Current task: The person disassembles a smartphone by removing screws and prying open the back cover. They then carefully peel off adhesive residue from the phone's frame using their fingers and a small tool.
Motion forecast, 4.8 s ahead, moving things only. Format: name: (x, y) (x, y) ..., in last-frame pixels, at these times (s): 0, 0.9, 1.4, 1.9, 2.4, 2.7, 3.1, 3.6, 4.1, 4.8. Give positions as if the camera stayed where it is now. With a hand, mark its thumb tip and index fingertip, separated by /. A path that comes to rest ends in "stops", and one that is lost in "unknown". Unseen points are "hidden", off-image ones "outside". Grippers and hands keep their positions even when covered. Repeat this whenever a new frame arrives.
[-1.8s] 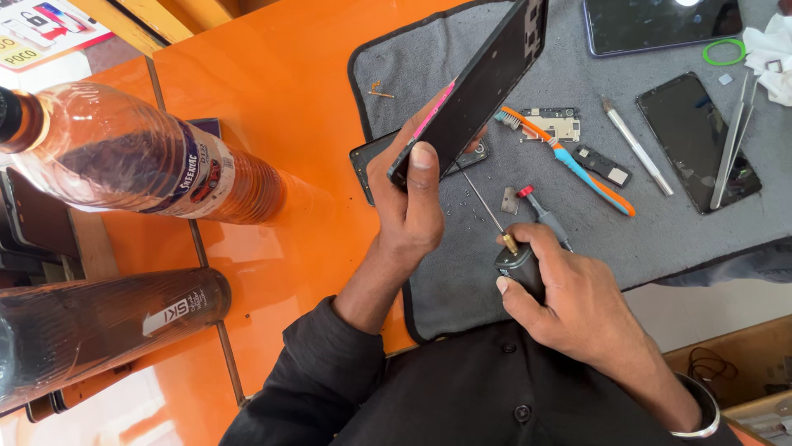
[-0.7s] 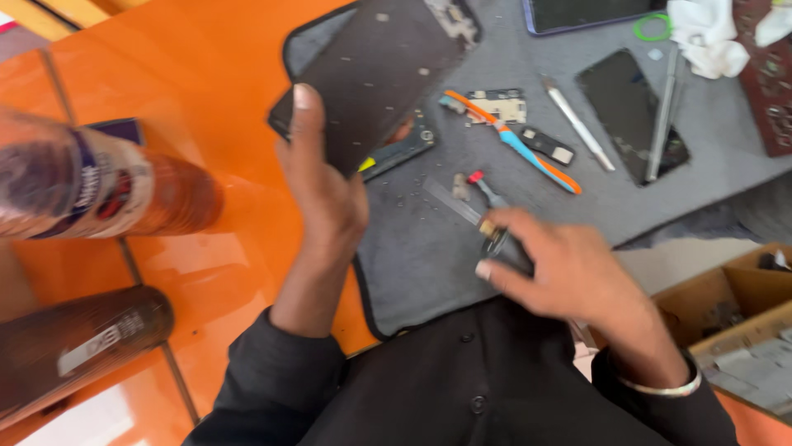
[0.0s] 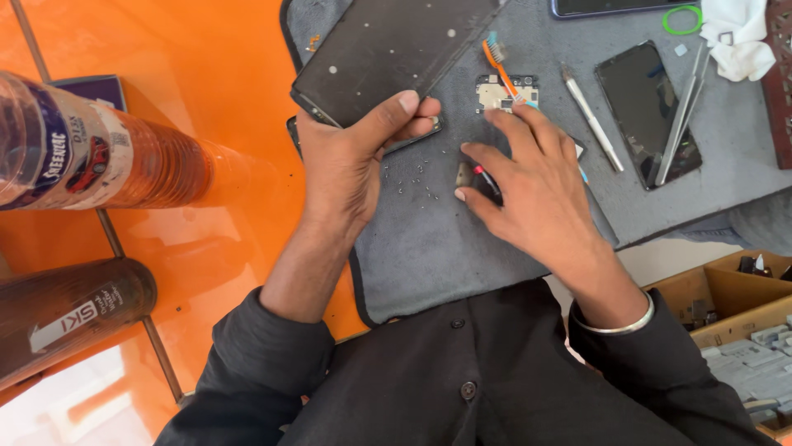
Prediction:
black smartphone frame: (394, 50) (427, 91) (384, 83) (423, 138) (466, 197) (494, 236) (457, 198) (458, 196) (457, 198) (461, 202)
small metal scraper blade: (467, 175) hidden hidden hidden hidden hidden (495, 136) (458, 124) stops
left hand: (407, 96)/(402, 75) (405, 130)/(399, 89) (398, 124)/(405, 101) unknown
right hand: (467, 195)/(471, 153) (462, 133)/(458, 152) (452, 159)/(446, 158) (476, 137)/(473, 152) (478, 246)/(491, 233) (505, 165)/(501, 149) (487, 143)/(505, 106) (452, 135)/(465, 121) (430, 138)/(443, 127) (445, 132)/(457, 123)

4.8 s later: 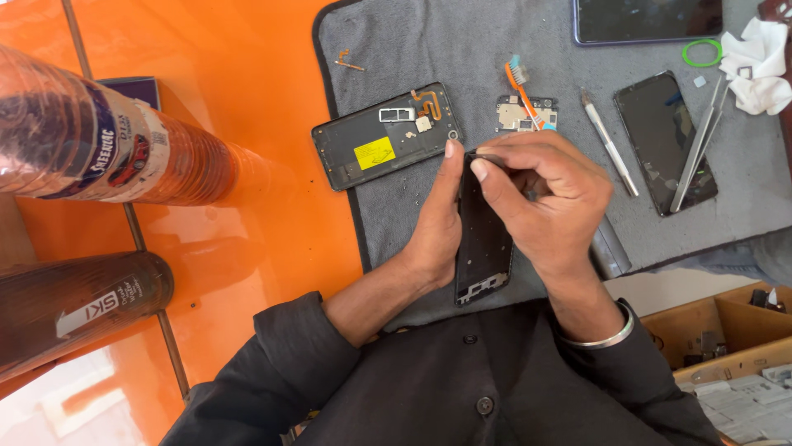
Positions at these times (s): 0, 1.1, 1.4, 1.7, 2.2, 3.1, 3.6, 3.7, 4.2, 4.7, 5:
left hand: (448, 151)/(506, 155) (452, 144)/(508, 160) (456, 144)/(510, 162) (454, 141)/(510, 161) (452, 136)/(510, 163) (452, 132)/(503, 158) (449, 131)/(507, 164) (450, 131)/(512, 163) (444, 131)/(494, 152) (447, 133)/(506, 166) (452, 134)/(521, 162)
right hand: (477, 165)/(490, 157) (480, 166)/(490, 156) (482, 166)/(490, 157) (478, 174)/(488, 163) (478, 174)/(487, 165) (477, 168)/(483, 157) (469, 187)/(476, 175) (468, 191)/(476, 180) (470, 174)/(478, 163) (466, 190)/(473, 176) (470, 200)/(476, 189)

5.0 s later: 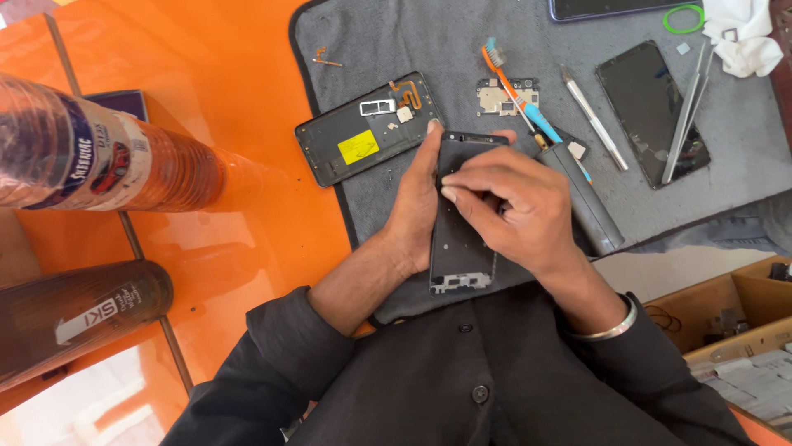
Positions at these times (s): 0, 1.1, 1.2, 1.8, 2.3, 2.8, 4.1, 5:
black smartphone frame: (467, 213) (453, 200) (452, 200) (445, 199) (450, 196) (448, 194) (437, 187) (434, 191)
left hand: (432, 125)/(504, 148) (413, 111)/(491, 128) (409, 108)/(490, 121) (396, 104)/(483, 119) (405, 105)/(486, 121) (403, 104)/(483, 118) (380, 97)/(466, 106) (383, 100)/(465, 109)
right hand: (452, 188)/(456, 176) (432, 194)/(435, 183) (429, 202)/(431, 191) (427, 198)/(431, 187) (431, 192)/(432, 181) (432, 195)/(435, 186) (416, 210)/(414, 201) (404, 183)/(408, 173)

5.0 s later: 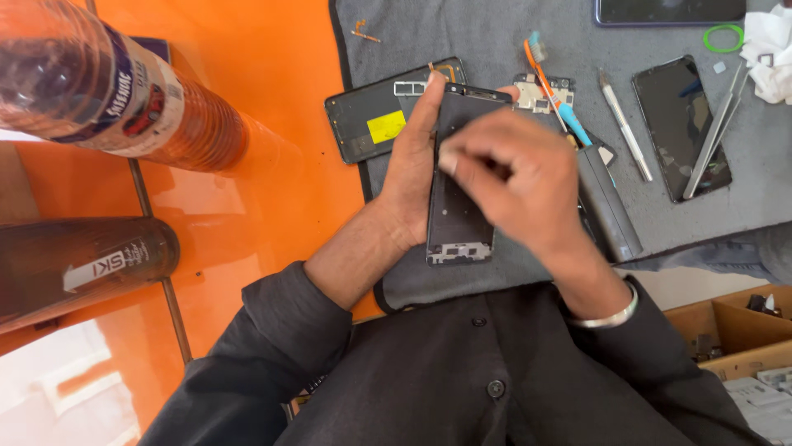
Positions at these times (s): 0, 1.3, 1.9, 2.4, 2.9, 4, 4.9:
black smartphone frame: (468, 176) (473, 170) (472, 172) (470, 173) (469, 173) (455, 152) (445, 155)
small metal scraper blade: hidden (466, 114) (470, 90) (464, 87) hidden hidden (434, 172)
left hand: (430, 76)/(512, 95) (430, 71)/(501, 110) (425, 75)/(502, 96) (430, 75)/(502, 97) (431, 79)/(498, 110) (391, 58)/(487, 56) (379, 58)/(475, 64)
right hand: (443, 163)/(449, 152) (454, 121)/(463, 111) (466, 98)/(473, 90) (462, 93)/(469, 83) (465, 107)/(468, 95) (438, 182)/(438, 171) (432, 178)/(433, 168)

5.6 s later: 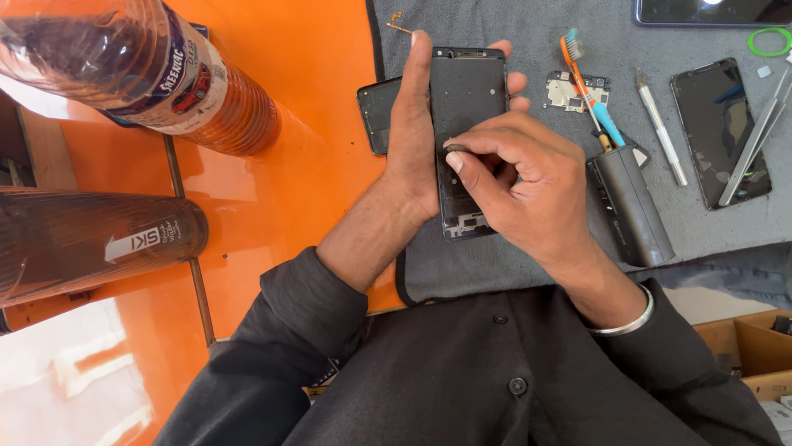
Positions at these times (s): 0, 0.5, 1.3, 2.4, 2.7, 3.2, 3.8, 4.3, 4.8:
small metal scraper blade: (457, 149) (451, 179) (464, 152) hidden hidden hidden hidden (462, 198) (460, 197)
left hand: (412, 44)/(504, 50) (404, 39)/(499, 45) (421, 49)/(509, 62) (404, 42)/(499, 51) (406, 42)/(498, 49) (411, 35)/(500, 47) (404, 34)/(496, 43) (401, 37)/(491, 45) (403, 38)/(488, 48)
right hand: (454, 156)/(459, 146) (449, 178)/(450, 167) (462, 159)/(464, 150) (456, 196)/(456, 185) (455, 192)/(452, 181) (465, 206)/(458, 193) (463, 218)/(456, 206) (460, 202)/(457, 191) (457, 202)/(457, 190)

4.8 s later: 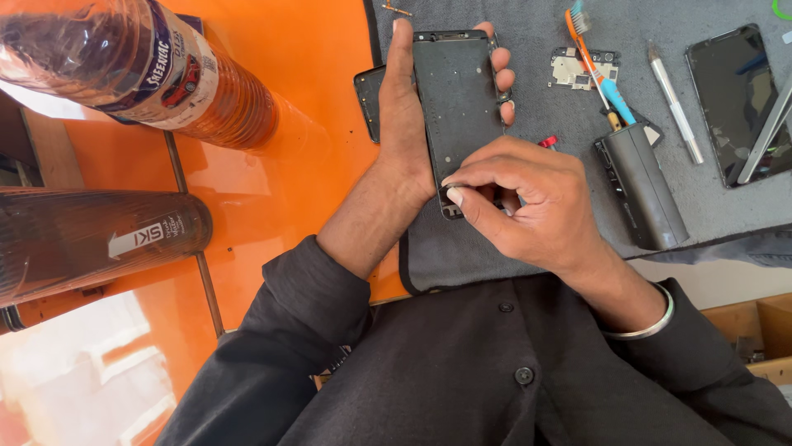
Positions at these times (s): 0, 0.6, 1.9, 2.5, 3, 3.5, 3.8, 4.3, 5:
right hand: (455, 191)/(454, 180) (464, 212)/(462, 199) (452, 210)/(448, 201) (452, 202)/(451, 192) (451, 199)/(451, 187) (460, 205)/(457, 194) (459, 214)/(455, 203) (455, 201)/(456, 191) (454, 200)/(459, 191)

